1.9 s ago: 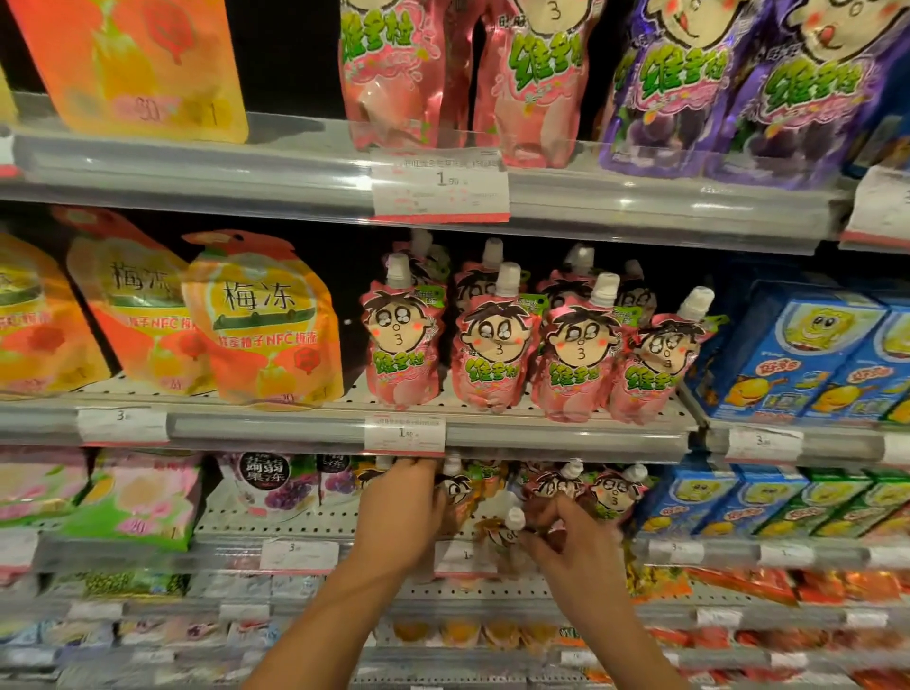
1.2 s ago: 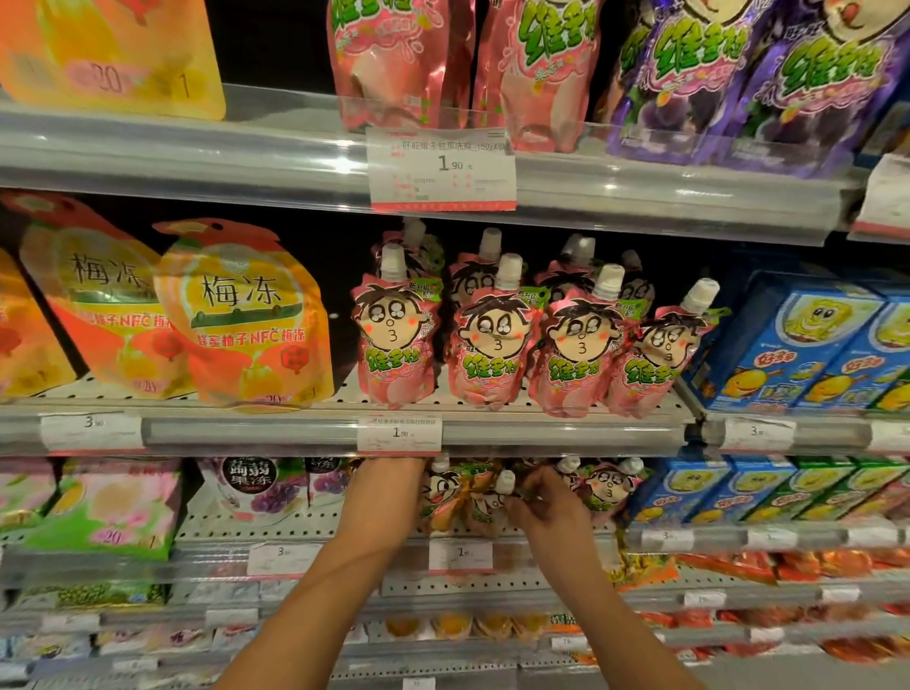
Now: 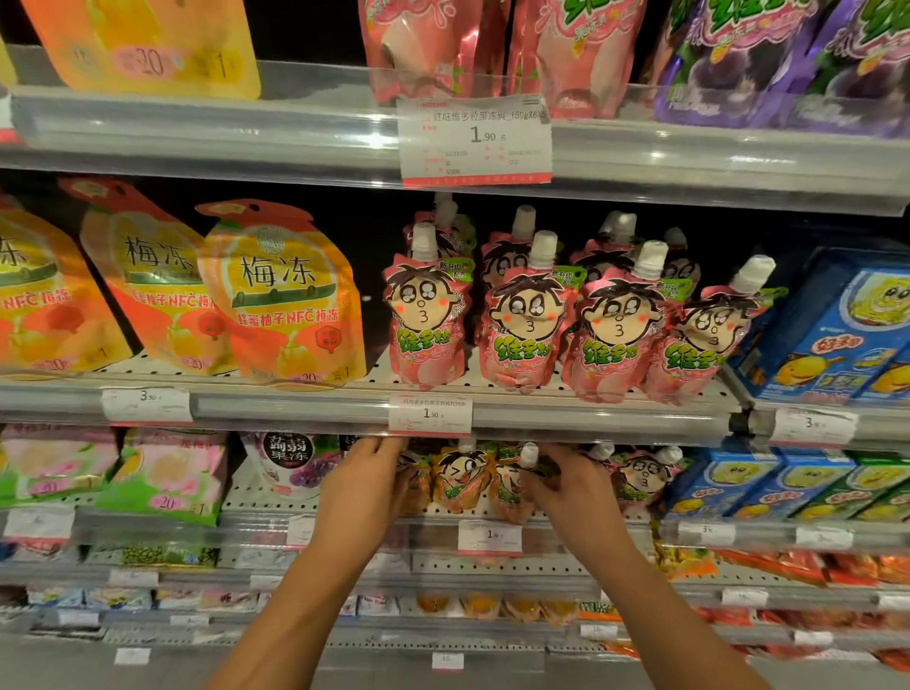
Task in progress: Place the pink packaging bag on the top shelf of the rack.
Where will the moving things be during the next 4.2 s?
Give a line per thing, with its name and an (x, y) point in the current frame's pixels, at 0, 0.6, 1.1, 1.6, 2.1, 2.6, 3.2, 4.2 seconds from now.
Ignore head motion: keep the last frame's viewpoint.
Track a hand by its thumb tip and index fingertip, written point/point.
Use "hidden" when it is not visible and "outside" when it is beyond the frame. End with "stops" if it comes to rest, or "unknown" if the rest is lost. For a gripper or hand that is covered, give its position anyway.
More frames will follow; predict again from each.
pink spouted jelly pouch: (599, 464) (599, 464) (599, 464) (599, 464) (599, 464) (602, 504) (744, 502) (867, 179)
left hand: (405, 479)/(404, 437) (405, 469)/(393, 448) (404, 479)/(386, 438) (507, 493)/(520, 431) (515, 504)/(525, 422) (515, 507)/(526, 423) (699, 469)/(684, 373) (696, 211)/(722, 151)
right hand: (522, 470)/(525, 449) (523, 459)/(528, 446) (552, 490)/(550, 453) (585, 493)/(579, 454) (609, 500)/(606, 454) (602, 494)/(600, 479) (663, 442)/(663, 416) outside

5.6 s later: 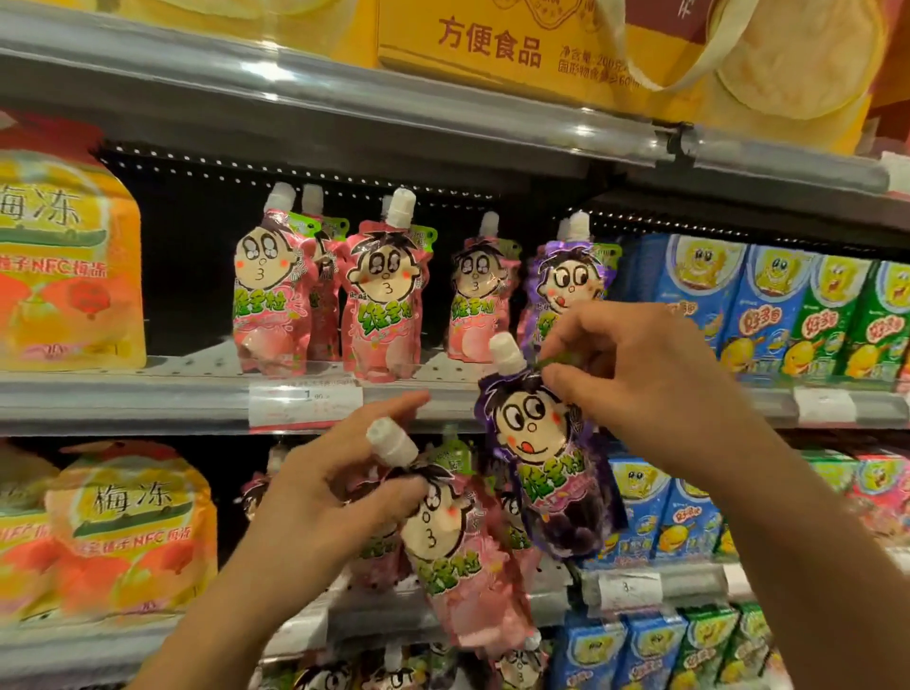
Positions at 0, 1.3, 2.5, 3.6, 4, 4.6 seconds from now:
pink spouted jelly pouch: (455, 548) (518, 400) (476, 307) stops
purple spouted jelly pouch: (547, 458) (377, 480) (355, 492) outside outside outside
left hand: (435, 486)/(437, 441) (384, 422)/(414, 445) (373, 429)/(382, 472) (496, 648)/outside (400, 678)/(407, 641) outside/(401, 649)
right hand: (543, 371)/(545, 365) (553, 351)/(554, 335) (506, 260)/(498, 246) (516, 644)/(507, 643) outside (485, 666)/(474, 666)

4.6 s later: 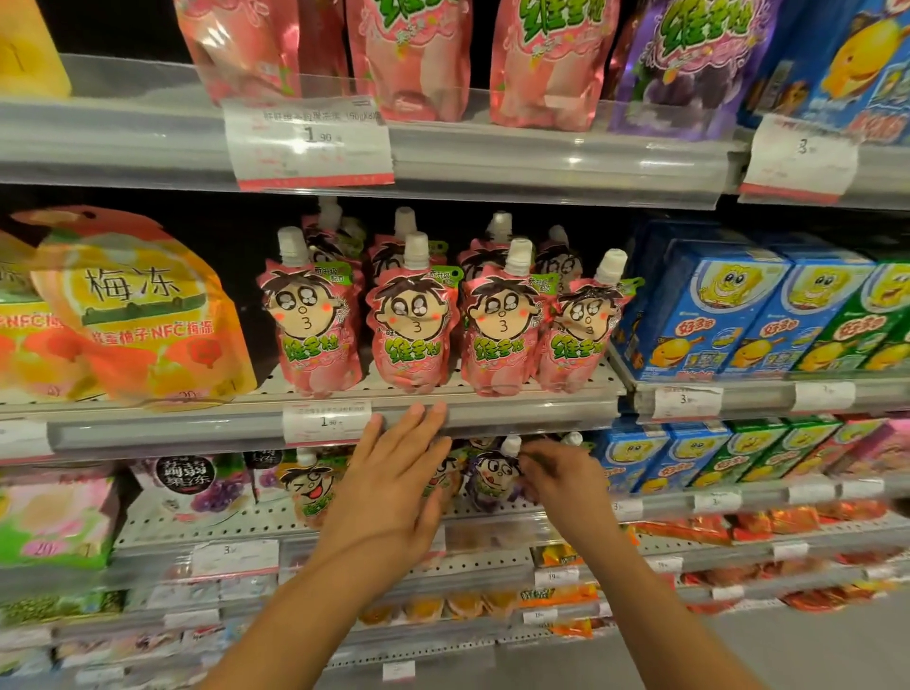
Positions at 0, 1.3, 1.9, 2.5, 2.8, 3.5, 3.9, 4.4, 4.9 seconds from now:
pink spouted jelly pouch: (557, 461) (557, 461) (565, 487) (642, 438) (693, 283) (538, 215) (540, 221) (604, 346) (514, 508)
purple spouted jelly pouch: (692, 43) (692, 43) (692, 43) (692, 43) (692, 43) (692, 43) outside (719, 394) (595, 501)
left hand: (438, 488)/(446, 442) (450, 489)/(448, 424) (454, 495)/(448, 426) (642, 432)/(627, 329) (641, 249)/(618, 226) (521, 173)/(542, 139) (519, 186)/(538, 173) (555, 332)/(545, 330) (499, 477)/(491, 484)
right hand: (526, 459)/(514, 459) (556, 484)/(560, 445) (593, 473)/(586, 470) (642, 410)/(660, 377) (687, 236)/(715, 182) outside outside (779, 335)/(813, 314) (629, 472)/(639, 472)

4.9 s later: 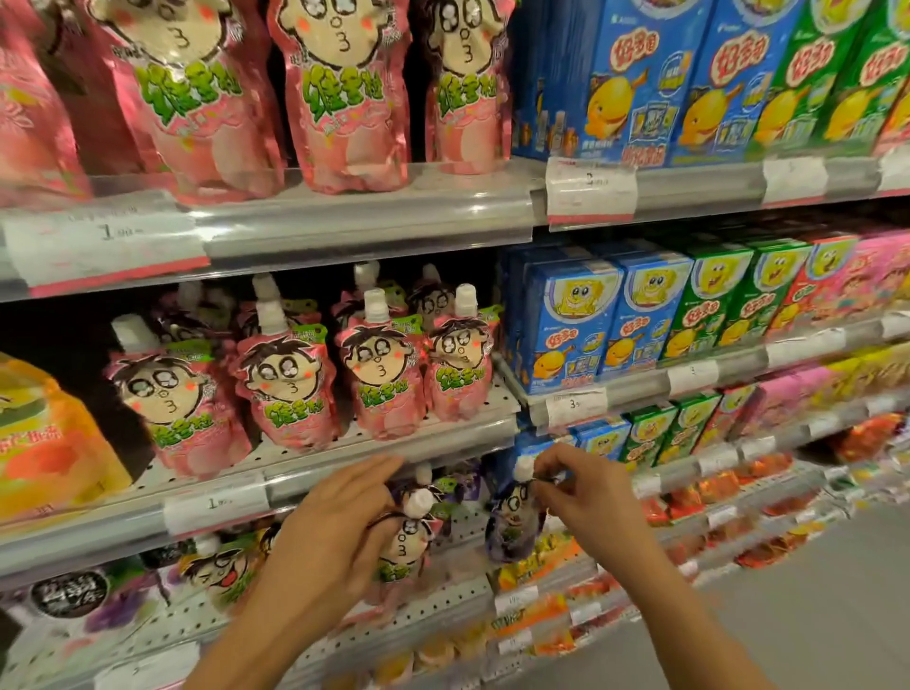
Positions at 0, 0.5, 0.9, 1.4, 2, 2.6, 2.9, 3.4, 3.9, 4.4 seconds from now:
pink spouted jelly pouch: (398, 555) (400, 577) (399, 580) (400, 581) (402, 581) (430, 546) (445, 471) (538, 63) (489, 11) (461, 64)
purple spouted jelly pouch: (515, 518) (477, 507) (474, 503) (480, 503) (476, 499) hidden hidden hidden hidden hidden
left hand: (398, 522)/(395, 530) (402, 540)/(400, 543) (400, 547)/(394, 548) (401, 550)/(397, 551) (402, 546)/(397, 552) (433, 505)/(434, 505) (454, 423)/(482, 388) (378, 291)/(384, 232) (377, 301)/(388, 235) (374, 300)/(389, 240)
right hand: (534, 484)/(537, 483) (495, 487)/(499, 488) (492, 481)/(493, 482) (504, 482)/(504, 484) (498, 490)/(486, 464) (449, 504)/(446, 492) (479, 419)/(485, 432) outside/(628, 2) outside outside

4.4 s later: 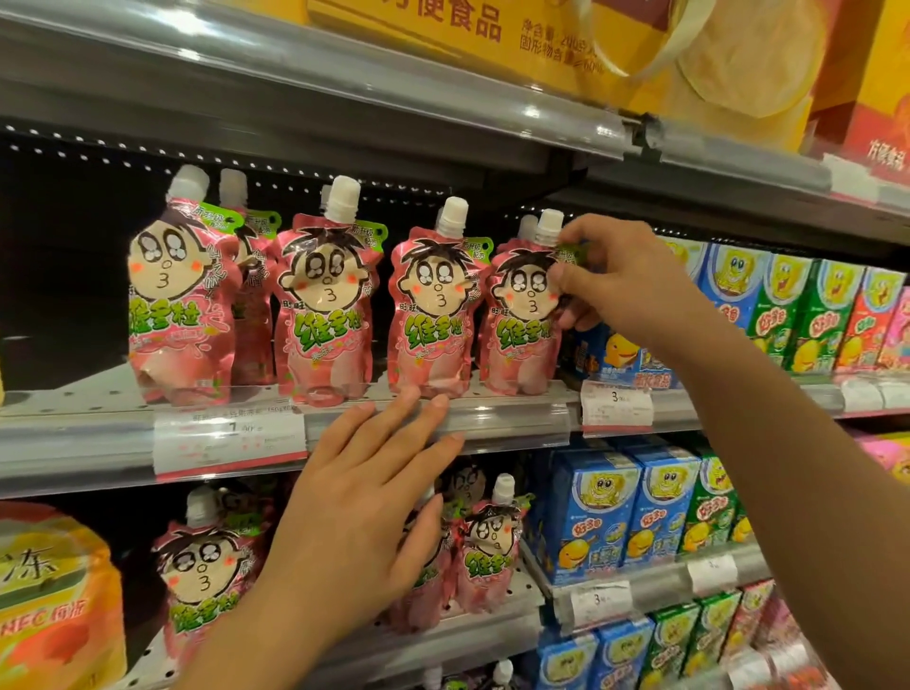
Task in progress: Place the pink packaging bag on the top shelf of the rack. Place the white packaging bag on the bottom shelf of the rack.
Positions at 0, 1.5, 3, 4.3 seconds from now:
left hand: (436, 495)/(452, 439) (433, 522)/(438, 432) outside unknown
right hand: (553, 271)/(550, 252) (481, 515)/(475, 431) outside outside

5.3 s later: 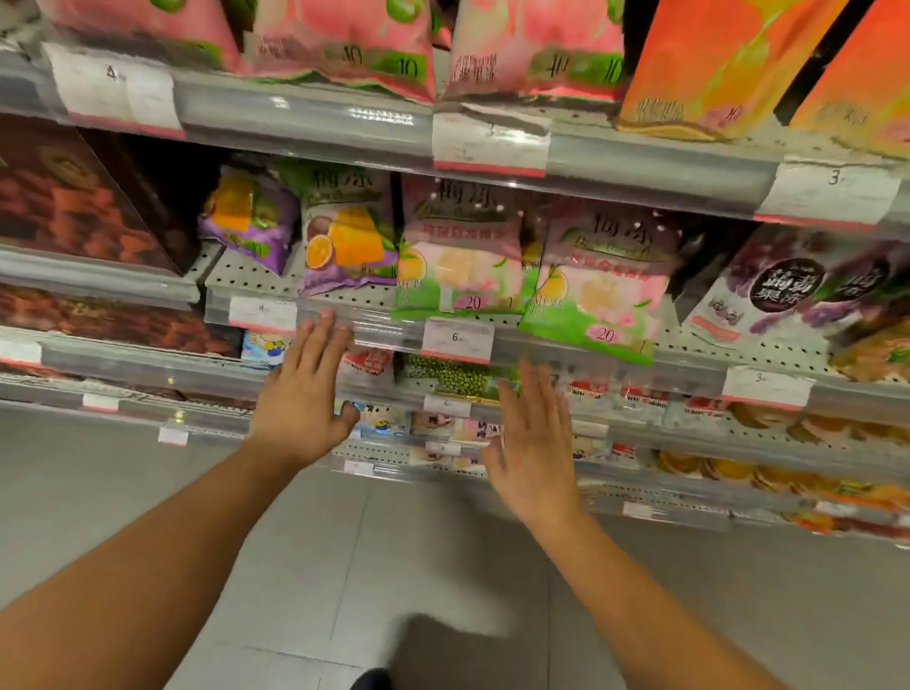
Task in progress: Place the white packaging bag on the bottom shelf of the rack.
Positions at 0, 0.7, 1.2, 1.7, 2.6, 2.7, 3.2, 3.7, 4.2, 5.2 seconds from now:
white candy bag: (370, 363) (370, 363) (370, 363) (371, 343) (467, 452) (469, 444) (472, 436) (472, 436) (398, 440) (345, 418)
blue cartoon candy bag: hidden (575, 454) (575, 454) (575, 454) (575, 454) (575, 454) (578, 435) (569, 450) (548, 487) (369, 323)
left hand: (359, 405)/(341, 324) (359, 361)/(335, 325) (357, 394)/(361, 368) (375, 353)/(343, 336) (473, 472)/(478, 444) (470, 461)/(478, 431) (476, 456)/(482, 430) (476, 455)/(481, 429) (402, 457)/(405, 421) (349, 431)/(338, 422)
right hand: (495, 437)/(505, 380) (488, 458)/(492, 422) (484, 461)/(497, 421) (479, 468)/(495, 424) (507, 472)/(505, 449) (532, 487)/(526, 467) (585, 461)/(603, 449) (579, 471)/(582, 466) (579, 504)/(592, 511) (387, 340)/(394, 354)

